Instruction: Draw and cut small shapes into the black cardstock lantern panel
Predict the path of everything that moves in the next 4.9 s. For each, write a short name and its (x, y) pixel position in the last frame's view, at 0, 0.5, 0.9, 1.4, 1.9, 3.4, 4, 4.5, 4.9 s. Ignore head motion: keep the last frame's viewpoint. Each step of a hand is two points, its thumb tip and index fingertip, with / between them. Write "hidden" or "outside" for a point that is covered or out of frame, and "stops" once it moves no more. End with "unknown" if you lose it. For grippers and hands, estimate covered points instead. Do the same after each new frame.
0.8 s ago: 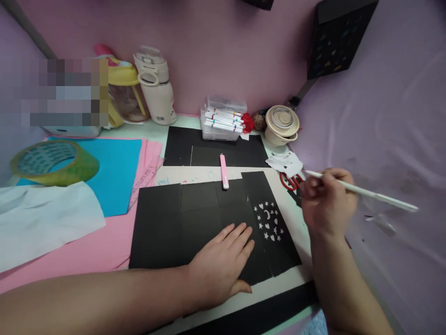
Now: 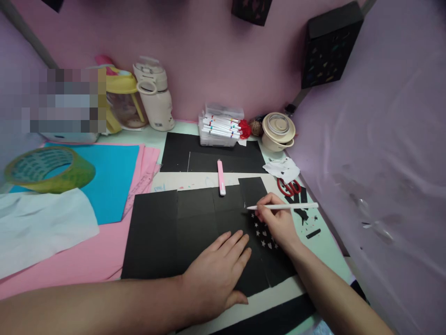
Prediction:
white pen: (282, 207) (277, 214) (275, 214) (275, 214) (275, 215) (276, 217) (277, 216) (282, 213) (272, 215)
right hand: (258, 205)/(262, 209) (253, 210)/(256, 216) (253, 210)/(255, 217) (254, 211)/(256, 218) (252, 211)/(254, 218) (253, 215)/(257, 220) (254, 212)/(260, 219) (257, 206)/(257, 209) (250, 210)/(250, 216)

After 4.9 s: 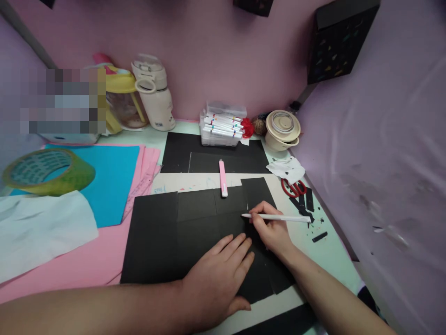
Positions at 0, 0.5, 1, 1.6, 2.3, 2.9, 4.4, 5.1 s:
white pen: (276, 218) (273, 217) (273, 220) (273, 219) (277, 219) (275, 223) (286, 223) (273, 209)
right hand: (253, 212)/(253, 218) (249, 214)/(249, 219) (250, 217)/(250, 225) (249, 214)/(249, 220) (252, 215)/(255, 223) (251, 218)/(252, 227) (260, 214)/(260, 221) (253, 203)/(253, 202)

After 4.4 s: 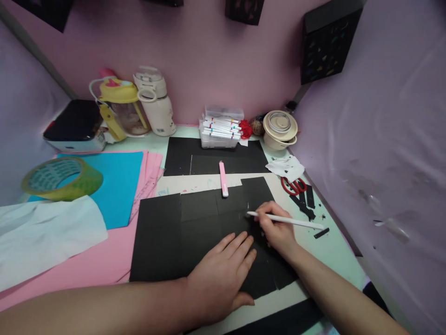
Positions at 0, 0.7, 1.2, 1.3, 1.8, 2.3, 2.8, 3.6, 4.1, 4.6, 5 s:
white pen: (285, 220) (271, 206) (276, 211) (270, 216) (263, 219) (263, 219) (263, 221) (263, 221) (263, 221) (268, 223) (266, 225)
right hand: (260, 212)/(260, 219) (252, 201)/(252, 201) (254, 205)/(256, 210) (248, 210)/(251, 217) (242, 214)/(244, 221) (242, 214)/(243, 222) (242, 217)/(245, 225) (243, 215)/(244, 223) (242, 215)/(244, 223) (247, 218)/(252, 224) (245, 218)/(249, 225)

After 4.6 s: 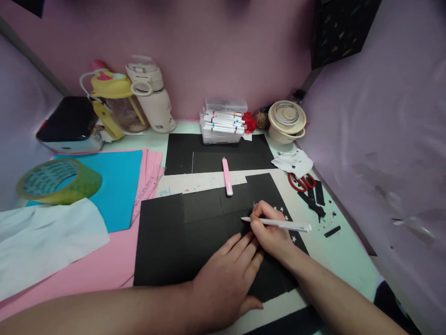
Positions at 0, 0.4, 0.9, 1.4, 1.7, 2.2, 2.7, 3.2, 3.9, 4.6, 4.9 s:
white pen: (276, 223) (274, 225) (272, 226) (276, 226) (276, 225) (301, 212) (300, 205) (268, 205) (264, 212) stops
right hand: (253, 217)/(259, 224) (251, 218)/(255, 225) (249, 221)/(253, 228) (253, 219)/(259, 226) (252, 218)/(259, 225) (275, 197)/(277, 202) (274, 193)/(280, 192) (245, 209)/(246, 211) (243, 214)/(243, 220) stops

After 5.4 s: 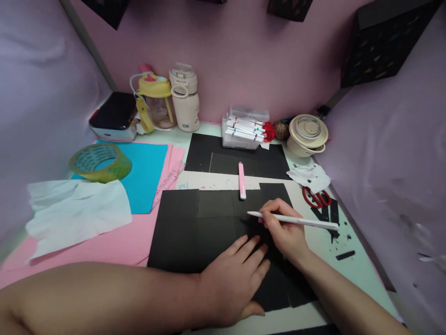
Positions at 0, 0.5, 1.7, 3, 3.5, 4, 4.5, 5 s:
white pen: (292, 220) (278, 226) (279, 229) (279, 232) (288, 230) (320, 220) (313, 229) (283, 249)
right hand: (262, 211)/(262, 218) (254, 219)/(255, 226) (254, 222)/(256, 230) (252, 223)/(256, 232) (259, 220)/(263, 229) (291, 203)/(293, 210) (282, 219)/(282, 221) (258, 236)/(253, 237)

